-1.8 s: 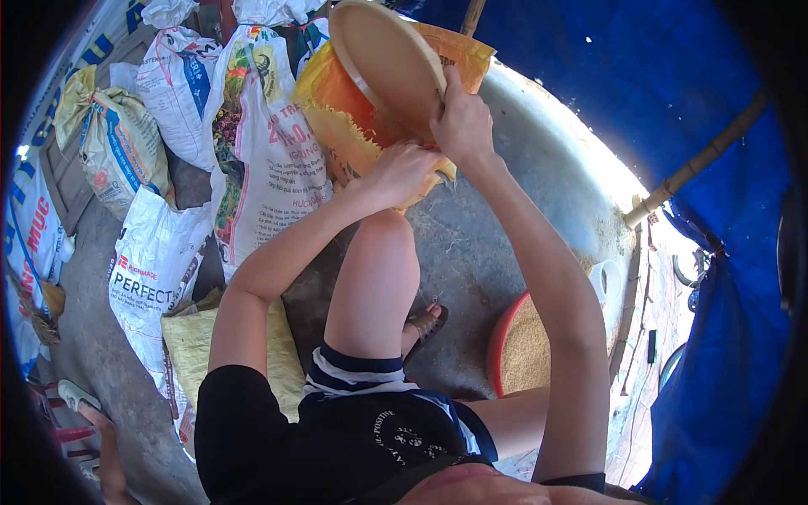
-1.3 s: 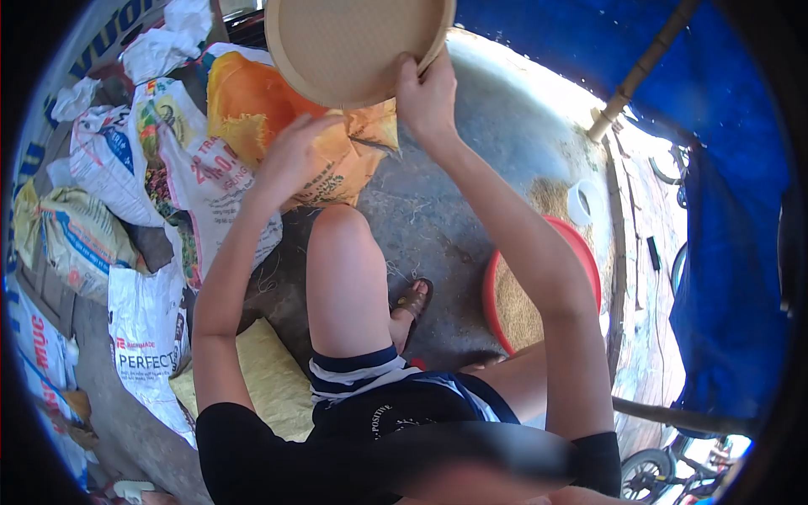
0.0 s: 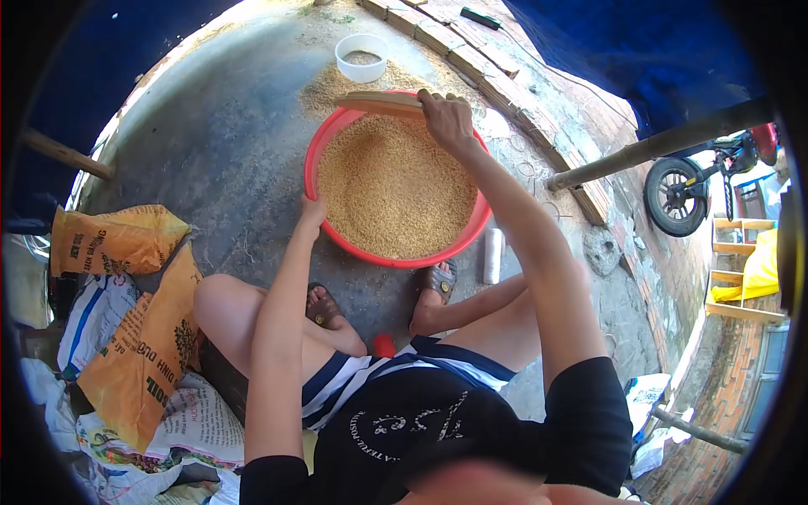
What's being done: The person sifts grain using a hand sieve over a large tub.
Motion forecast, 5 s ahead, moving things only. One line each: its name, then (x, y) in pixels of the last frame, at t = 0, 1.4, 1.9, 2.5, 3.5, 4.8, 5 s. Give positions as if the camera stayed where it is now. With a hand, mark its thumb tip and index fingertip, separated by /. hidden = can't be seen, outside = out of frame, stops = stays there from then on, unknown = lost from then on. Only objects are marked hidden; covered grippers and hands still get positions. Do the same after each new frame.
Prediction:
round beige hand sieve: (391, 105) (428, 194) (419, 161) (393, 185) (390, 137) (382, 167) (384, 194)
left hand: (323, 192)/(303, 192) (324, 184)/(300, 192) (332, 161)/(326, 165) (318, 176)/(335, 179) (297, 157)/(313, 157) (311, 175)/(318, 185) (317, 191)/(321, 201)
right hand: (428, 106)/(425, 102) (467, 190)/(462, 198) (468, 176)/(459, 176) (452, 209)/(451, 206) (469, 172)/(472, 167) (446, 186)/(448, 178) (443, 202)/(445, 204)

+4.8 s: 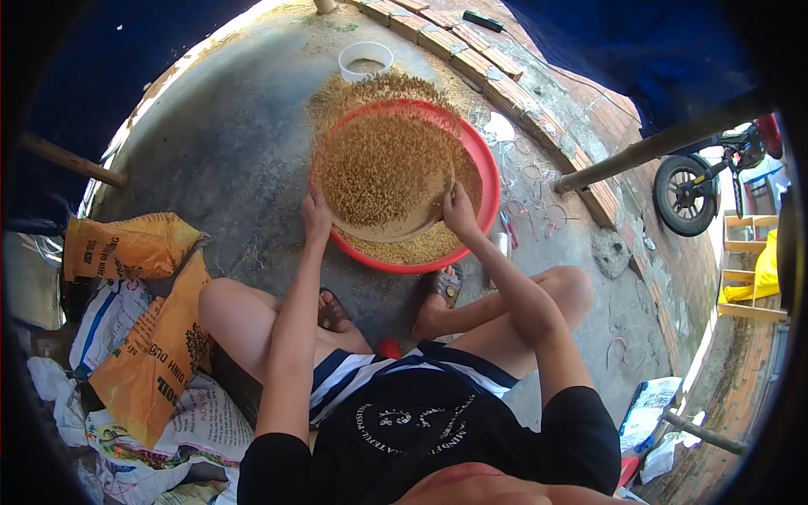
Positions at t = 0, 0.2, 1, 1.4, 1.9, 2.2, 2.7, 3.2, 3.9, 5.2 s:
round beige hand sieve: (384, 174) (387, 201) (385, 163) (389, 205) (388, 175) (395, 197) (388, 216) (394, 206) (387, 190) (382, 177)
left hand: (314, 184)/(322, 193) (322, 199)/(327, 209) (304, 173)/(314, 176) (321, 201)/(330, 215) (319, 179)/(323, 187) (326, 188)/(333, 204) (321, 197)/(328, 209) (334, 204)/(337, 214) (319, 191)/(325, 202) (303, 180)/(313, 194)
right hand: (447, 192)/(450, 184) (445, 207)/(447, 209) (458, 186)/(461, 177) (448, 209)/(449, 210) (452, 192)/(454, 187) (454, 211)/(456, 214) (439, 237)/(440, 238) (449, 218)/(453, 218) (450, 205)/(447, 205) (454, 193)/(449, 183)

